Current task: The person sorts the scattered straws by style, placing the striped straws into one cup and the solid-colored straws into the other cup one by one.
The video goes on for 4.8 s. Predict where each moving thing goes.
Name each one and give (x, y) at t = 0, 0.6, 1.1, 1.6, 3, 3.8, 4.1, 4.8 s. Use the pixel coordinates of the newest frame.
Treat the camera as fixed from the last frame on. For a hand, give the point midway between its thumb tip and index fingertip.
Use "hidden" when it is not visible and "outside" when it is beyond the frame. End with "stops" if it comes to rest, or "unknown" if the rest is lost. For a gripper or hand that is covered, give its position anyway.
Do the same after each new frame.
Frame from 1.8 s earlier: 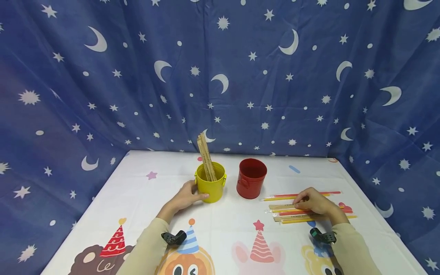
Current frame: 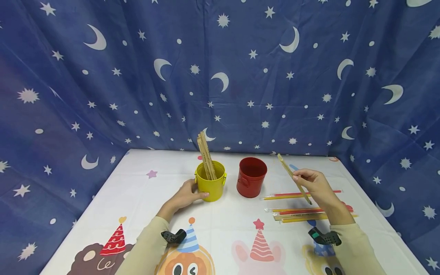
tan paper-wrapped straw: (295, 180) (295, 173) (296, 170) (283, 157) (219, 142) (216, 150) (214, 152) (211, 154)
right hand: (290, 177) (294, 172) (294, 169) (281, 155) (218, 139) (215, 150) (213, 152) (213, 154)

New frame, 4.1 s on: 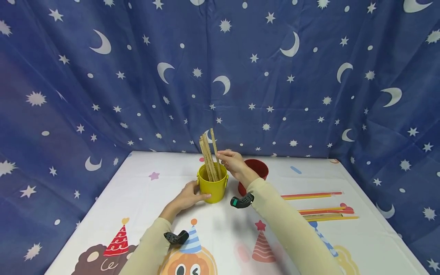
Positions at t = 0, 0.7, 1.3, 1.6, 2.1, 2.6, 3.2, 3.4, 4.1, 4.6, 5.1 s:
right hand: (215, 153) (215, 155) (220, 149) (224, 154) (243, 175) (274, 190) (302, 210) (304, 214) (302, 216) (302, 217) (305, 208)

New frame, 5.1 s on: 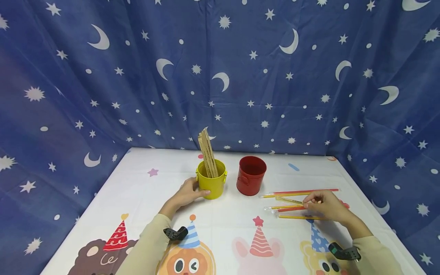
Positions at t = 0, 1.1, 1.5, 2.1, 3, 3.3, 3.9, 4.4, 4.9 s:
tan paper-wrapped straw: (305, 204) (286, 186) (276, 174) (257, 158) (229, 133) (219, 139) (216, 149) (214, 151) (213, 151)
right hand: (302, 204) (283, 185) (276, 173) (257, 157) (229, 132) (219, 138) (215, 149) (214, 154) (214, 154)

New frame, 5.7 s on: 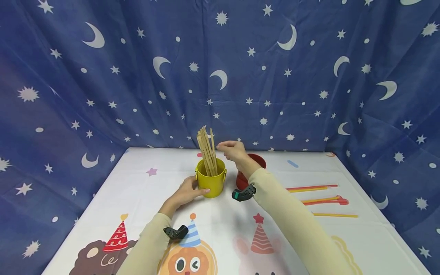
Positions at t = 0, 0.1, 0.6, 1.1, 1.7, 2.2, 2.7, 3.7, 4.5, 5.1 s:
right hand: (217, 146) (218, 144) (232, 148) (246, 157) (270, 157) (284, 157) (291, 161) (292, 171) (291, 181) (292, 185)

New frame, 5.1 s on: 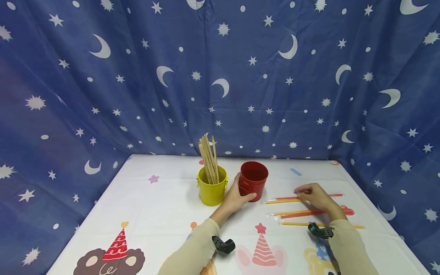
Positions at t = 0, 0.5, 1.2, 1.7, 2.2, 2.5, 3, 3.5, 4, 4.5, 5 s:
red straw in clear wrapper: (308, 196) (309, 197) (313, 190) (307, 167) (314, 160) (324, 155) (308, 151) (288, 156) (277, 159) stops
right hand: (295, 193) (295, 197) (299, 189) (304, 166) (313, 160) (321, 155) (308, 150) (288, 155) (275, 162) (272, 164) (272, 165)

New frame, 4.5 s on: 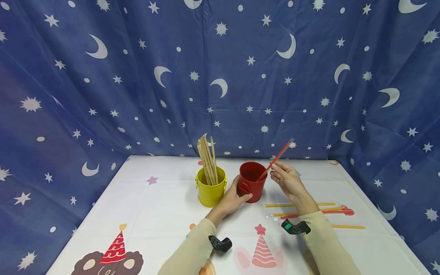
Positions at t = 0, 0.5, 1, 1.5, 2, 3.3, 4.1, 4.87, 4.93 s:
right hand: (271, 165) (271, 165) (273, 167) (284, 174) (289, 194) (290, 203) stops

